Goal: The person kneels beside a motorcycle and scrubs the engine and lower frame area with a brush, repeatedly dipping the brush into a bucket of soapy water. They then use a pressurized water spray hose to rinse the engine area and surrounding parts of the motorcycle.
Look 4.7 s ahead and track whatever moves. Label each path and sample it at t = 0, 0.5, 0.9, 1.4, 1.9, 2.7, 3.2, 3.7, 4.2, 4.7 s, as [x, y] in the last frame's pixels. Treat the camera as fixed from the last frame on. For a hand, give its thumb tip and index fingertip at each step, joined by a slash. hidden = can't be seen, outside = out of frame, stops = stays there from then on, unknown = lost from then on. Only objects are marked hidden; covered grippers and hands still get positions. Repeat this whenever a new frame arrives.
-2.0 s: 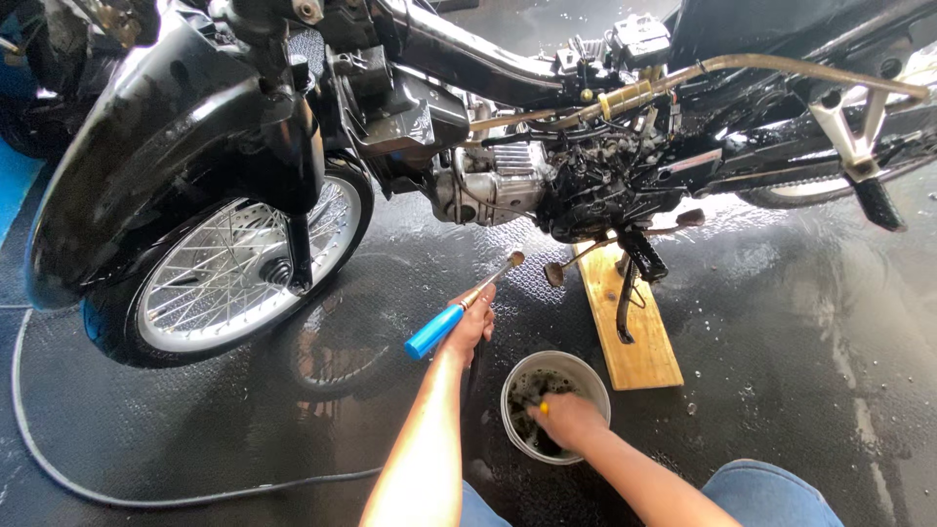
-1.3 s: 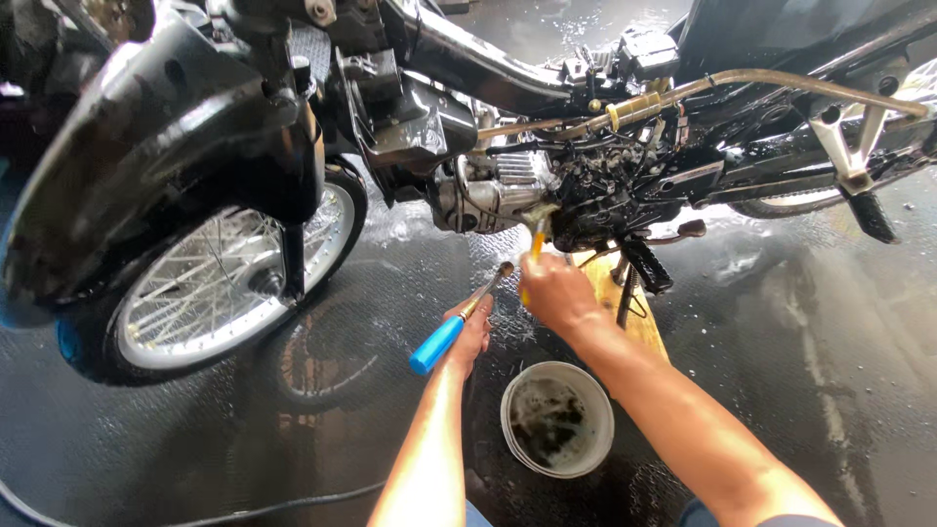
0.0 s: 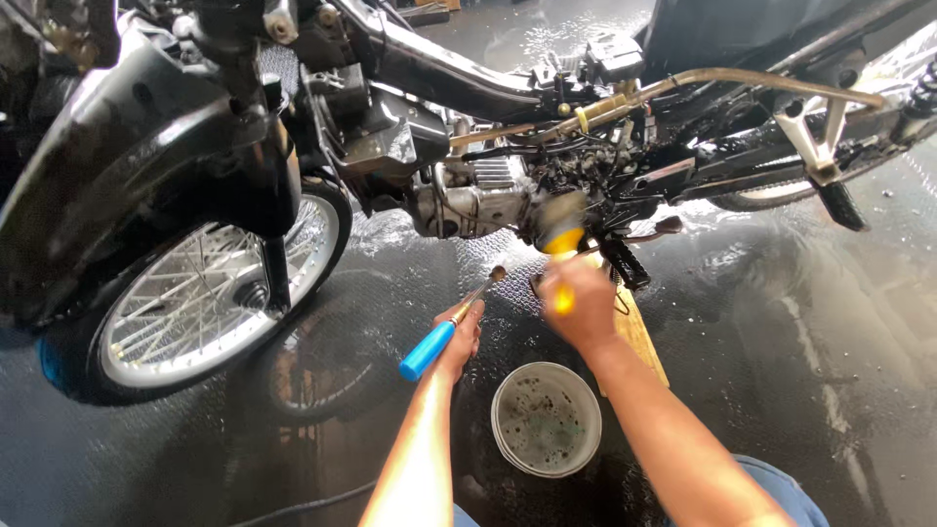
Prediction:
spray gun with blue handle and hose: [455, 319] [457, 327] [462, 334] [466, 333] [460, 333] [470, 319] [474, 327] [482, 324] [486, 322] [474, 323]
yellow-handled brush: [562, 249] [587, 282] [587, 291] [599, 299] [611, 290] [672, 305] [553, 424] [633, 296] [604, 271] [603, 298]
left hand: [483, 305]/[486, 300] [486, 310]/[490, 316] [493, 318]/[494, 307] [496, 319]/[496, 311] [493, 317]/[493, 306] [504, 305]/[505, 297] [507, 312]/[505, 297] [511, 309]/[510, 295] [516, 308]/[512, 291] [504, 308]/[506, 296]
right hand: [550, 272]/[547, 265] [588, 298]/[584, 292] [583, 307]/[582, 301] [582, 338]/[579, 327] [583, 321]/[585, 316] [661, 314]/[660, 309] [549, 445]/[546, 436] [614, 322]/[615, 320] [587, 304]/[592, 300] [590, 319]/[590, 314]

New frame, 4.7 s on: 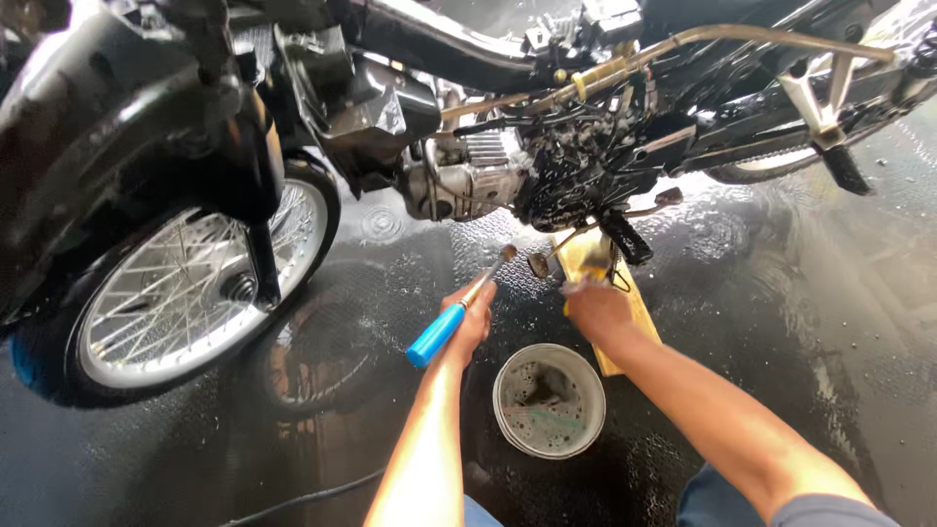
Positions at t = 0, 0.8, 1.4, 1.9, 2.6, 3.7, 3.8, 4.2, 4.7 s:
spray gun with blue handle and hose: [463, 303] [526, 285] [541, 303] [550, 301] [551, 306] [558, 300] [558, 301] [553, 301] [563, 305]
yellow-handled brush: [589, 275] [610, 379] [604, 388] [608, 387] [576, 397] [545, 415] [545, 416] [541, 417] [551, 418]
left hand: [492, 287]/[493, 276] [549, 277]/[547, 289] [563, 287]/[552, 284] [570, 285]/[561, 281] [569, 295]/[562, 281] [577, 287]/[571, 272] [577, 287]/[571, 272] [572, 286]/[567, 274] [580, 286]/[574, 270]
right hand: [576, 296]/[576, 291] [601, 393]/[606, 386] [592, 413]/[598, 399] [597, 414]/[599, 395] [566, 418]/[567, 395] [536, 427]/[545, 415] [536, 427]/[544, 415] [535, 429]/[547, 422] [541, 434]/[555, 424]

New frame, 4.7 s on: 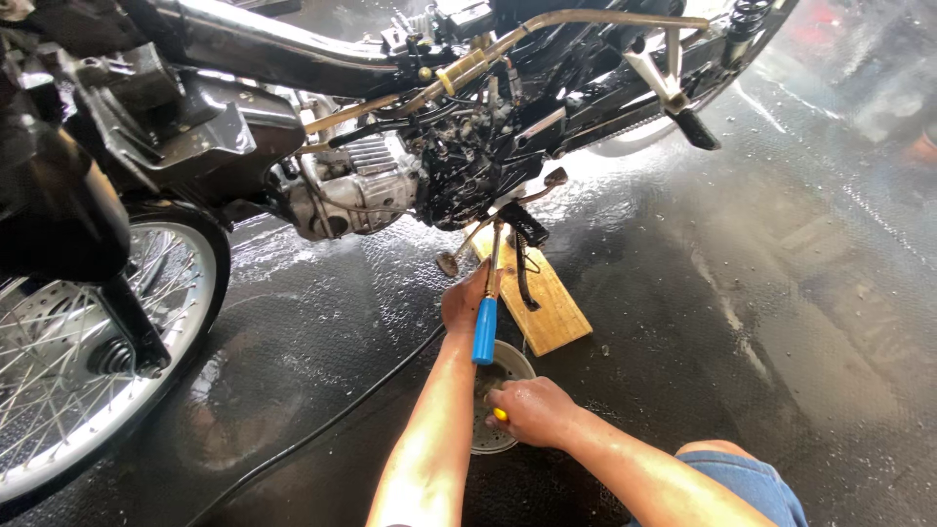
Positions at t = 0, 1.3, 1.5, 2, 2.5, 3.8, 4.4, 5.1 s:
spray gun with blue handle and hose: [489, 294] [495, 287] [498, 280] [509, 272] [510, 269] [471, 278] [461, 284] [483, 278]
yellow-handled brush: [495, 407] [506, 408] [507, 409] [508, 408] [508, 411] [495, 388] [523, 390] [531, 391]
left hand: [501, 273]/[493, 259] [500, 266]/[493, 245] [506, 259]/[496, 244] [514, 253]/[501, 245] [511, 252]/[500, 245] [483, 257]/[471, 242] [476, 265]/[463, 263] [499, 268]/[483, 278]
right hand: [488, 425]/[501, 412] [499, 428]/[511, 415] [500, 427]/[510, 414] [502, 425]/[506, 408] [502, 426]/[503, 407] [499, 400]/[497, 389] [529, 396]/[528, 389] [537, 397]/[534, 387]

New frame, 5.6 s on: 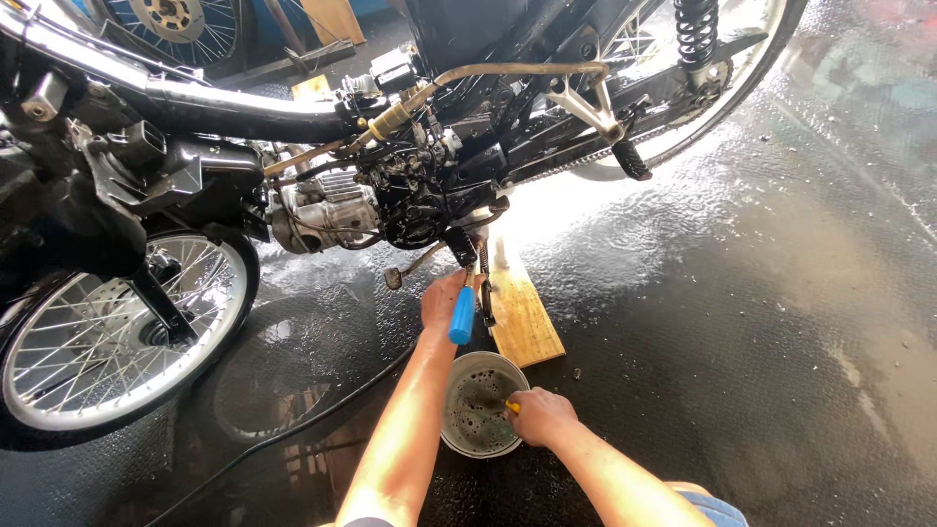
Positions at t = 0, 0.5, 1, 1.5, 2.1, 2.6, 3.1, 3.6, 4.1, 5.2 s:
spray gun with blue handle and hose: [467, 287] [486, 285] [490, 285] [494, 282] [493, 281] [492, 282] [489, 284] [451, 315] [453, 306] [506, 312]
yellow-handled brush: [505, 404] [507, 405] [510, 405] [510, 407] [510, 408] [509, 408] [509, 407] [508, 395] [504, 379] [490, 401]
left hand: [483, 278]/[470, 281] [497, 275]/[488, 287] [498, 271]/[483, 279] [502, 270]/[489, 281] [499, 272]/[486, 278] [499, 273]/[487, 283] [499, 269]/[493, 273] [469, 296]/[462, 288] [466, 285]/[457, 274] [508, 302]/[504, 294]
right hand: [507, 414]/[511, 402] [508, 416]/[513, 403] [507, 417]/[514, 405] [507, 415]/[514, 404] [506, 416]/[514, 404] [506, 416]/[514, 405] [505, 415]/[513, 404] [499, 396]/[512, 389] [493, 382]/[504, 375] [479, 405]/[493, 400]

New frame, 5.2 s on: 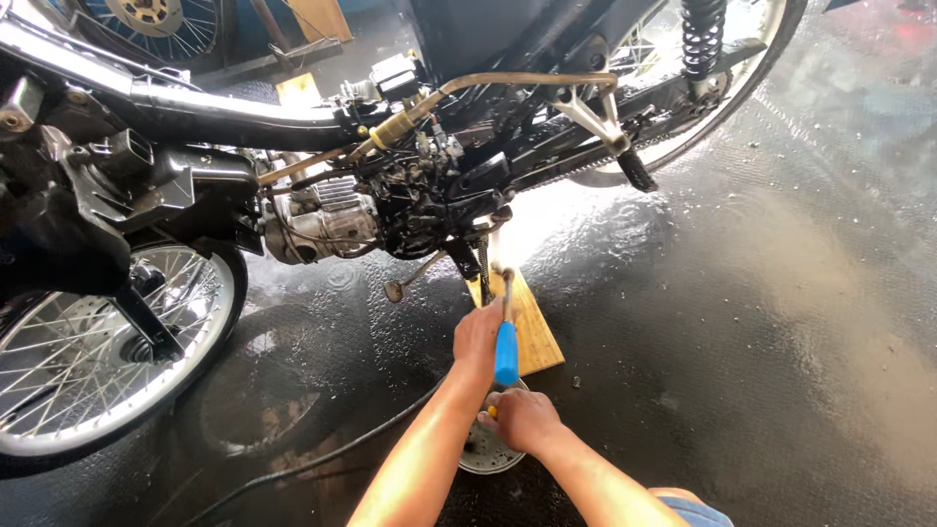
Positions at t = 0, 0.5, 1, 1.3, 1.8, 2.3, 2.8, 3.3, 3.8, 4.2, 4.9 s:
spray gun with blue handle and hose: [507, 322] [448, 245] [458, 241] [494, 249] [448, 222] [489, 250] [480, 260] [470, 266] [469, 257] [485, 256] [495, 276]
yellow-handled brush: [492, 413] [504, 410] [499, 414] [500, 414] [499, 413] [507, 417] [496, 396] [486, 395] [505, 387] [574, 371] [670, 362]
white plastic bucket: [486, 426] [486, 426] [486, 426] [486, 426] [486, 426] [486, 426] [483, 420] [481, 423] [494, 405] [545, 377] [638, 355]
left hand: [508, 312]/[505, 304] [459, 249]/[455, 226] [456, 246]/[464, 230] [485, 256]/[472, 244] [461, 233]/[457, 228] [482, 254]/[476, 248] [475, 260]/[469, 230] [460, 267]/[464, 235] [468, 266]/[469, 236] [484, 263]/[480, 248] [492, 273]/[485, 242]
right hand: [481, 418]/[495, 412] [495, 417]/[507, 414] [489, 421]/[505, 419] [490, 419]/[503, 416] [489, 419]/[503, 417] [497, 424]/[509, 420] [489, 397]/[501, 365] [488, 394]/[491, 380] [508, 381]/[508, 367] [578, 363]/[591, 352] [672, 356]/[692, 347]

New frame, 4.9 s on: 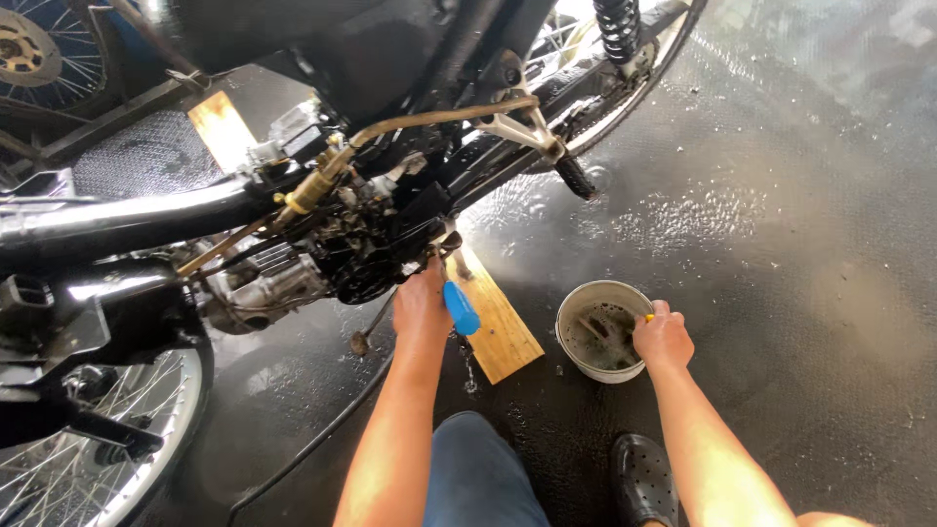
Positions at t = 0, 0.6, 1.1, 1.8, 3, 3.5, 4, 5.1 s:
spray gun with blue handle and hose: [451, 287] [452, 288] [443, 288] [441, 299] [436, 292] stops
yellow-handled brush: [638, 324] [618, 324] [626, 261] [465, 249] [466, 238] [467, 263] [455, 269] [473, 219]
left hand: [448, 286]/[434, 254] [455, 294]/[426, 253] [441, 292]/[426, 253] [440, 300]/[422, 267] [429, 299]/[416, 258] stops
right hand: [639, 318]/[656, 304] [611, 319]/[628, 318] [639, 249]/[637, 251] [474, 245]/[467, 238] [475, 239]/[469, 235] [470, 261]/[472, 253] [454, 292]/[451, 274] [499, 220]/[490, 216]

